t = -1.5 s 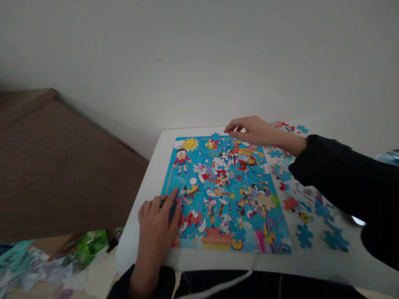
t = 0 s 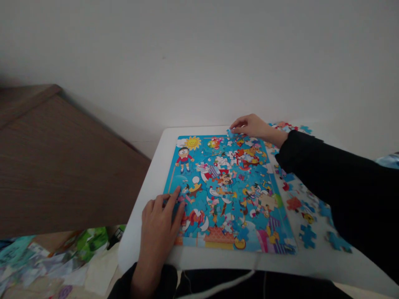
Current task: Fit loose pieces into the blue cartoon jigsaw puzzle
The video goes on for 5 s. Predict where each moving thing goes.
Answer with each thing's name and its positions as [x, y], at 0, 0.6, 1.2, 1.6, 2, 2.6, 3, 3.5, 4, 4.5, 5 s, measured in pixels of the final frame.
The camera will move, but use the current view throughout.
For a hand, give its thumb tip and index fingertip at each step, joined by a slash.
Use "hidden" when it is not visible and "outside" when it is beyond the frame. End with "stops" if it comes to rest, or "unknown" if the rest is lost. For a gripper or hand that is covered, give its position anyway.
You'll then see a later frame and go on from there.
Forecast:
blue jigsaw piece: hidden hidden [217, 140] [222, 136] [222, 132] stops
striped jigsaw piece: [213, 171] [213, 171] [213, 171] [213, 171] [213, 171] [199, 182] [201, 182] [201, 182] [201, 182] [196, 182] [191, 181]
left hand: [182, 204]/[179, 189] [182, 203]/[179, 189] [182, 204]/[179, 189] [182, 204]/[179, 189] [182, 204]/[179, 188] [181, 203]/[179, 189] [182, 203]/[179, 189] [198, 214]/[199, 192] [198, 213]/[197, 190] [200, 216]/[197, 191] [201, 216]/[197, 191]
right hand: [231, 132]/[230, 131] [218, 133]/[220, 130] [216, 144]/[215, 141] [214, 140]/[215, 137] [237, 174]/[224, 164] [219, 204]/[202, 188] [235, 198]/[218, 176] [249, 217]/[228, 199] [240, 203]/[224, 186] [222, 208]/[209, 191] [245, 206]/[229, 186]

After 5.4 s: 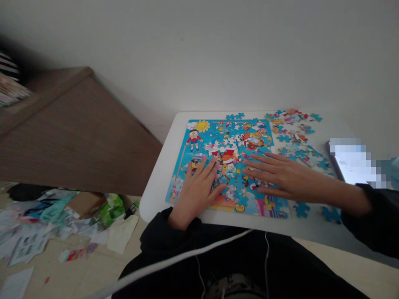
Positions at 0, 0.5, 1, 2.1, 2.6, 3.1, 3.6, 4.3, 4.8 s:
left hand: [226, 186]/[220, 165] [214, 189]/[213, 189] [261, 263]/[271, 268] [190, 199]/[190, 201] [246, 215]/[249, 200] [258, 216]/[259, 201] [226, 185]/[226, 176] [219, 187]/[224, 183] [216, 188]/[226, 181]
right hand: [258, 190]/[242, 174] [351, 222]/[357, 237] [242, 291]/[222, 247] [264, 194]/[257, 185] [264, 212]/[255, 205] [266, 211]/[260, 202] [270, 203]/[267, 198] [259, 112]/[253, 115] [232, 116]/[228, 112]

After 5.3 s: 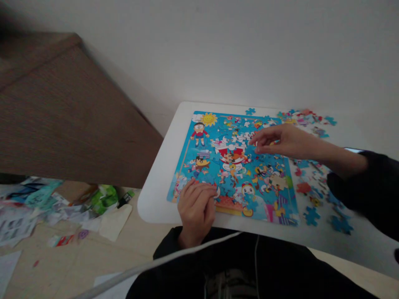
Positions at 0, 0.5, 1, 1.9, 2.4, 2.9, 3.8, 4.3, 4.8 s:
blue jigsaw piece: [252, 147] [251, 179] hidden hidden hidden hidden hidden hidden hidden
left hand: [208, 192]/[219, 197] [222, 202]/[223, 186] [210, 210]/[215, 198] [210, 218]/[217, 206] [180, 210]/[184, 200] [186, 203]/[186, 189] [206, 208]/[210, 196] [220, 213]/[225, 201] [221, 211]/[226, 201]
right hand: [255, 151]/[249, 145] [253, 181]/[251, 176] [237, 180]/[228, 172] [238, 208]/[226, 201] [285, 226]/[265, 210] [302, 203]/[300, 190] stops

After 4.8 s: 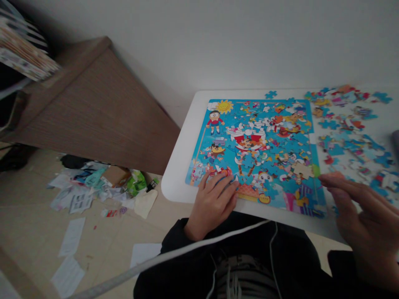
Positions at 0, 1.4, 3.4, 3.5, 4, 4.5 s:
left hand: [235, 194]/[240, 185] [234, 199]/[239, 190] [199, 171]/[201, 159] [202, 168]/[204, 154] [212, 171]/[213, 155] [221, 170]/[223, 149]

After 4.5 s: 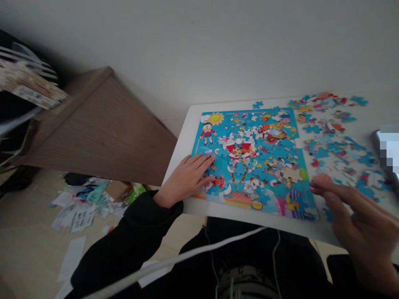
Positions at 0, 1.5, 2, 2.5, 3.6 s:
left hand: [215, 179]/[217, 158] [196, 143]/[193, 143] [200, 142]/[202, 138] [203, 148]/[204, 138] [241, 178]/[240, 163]

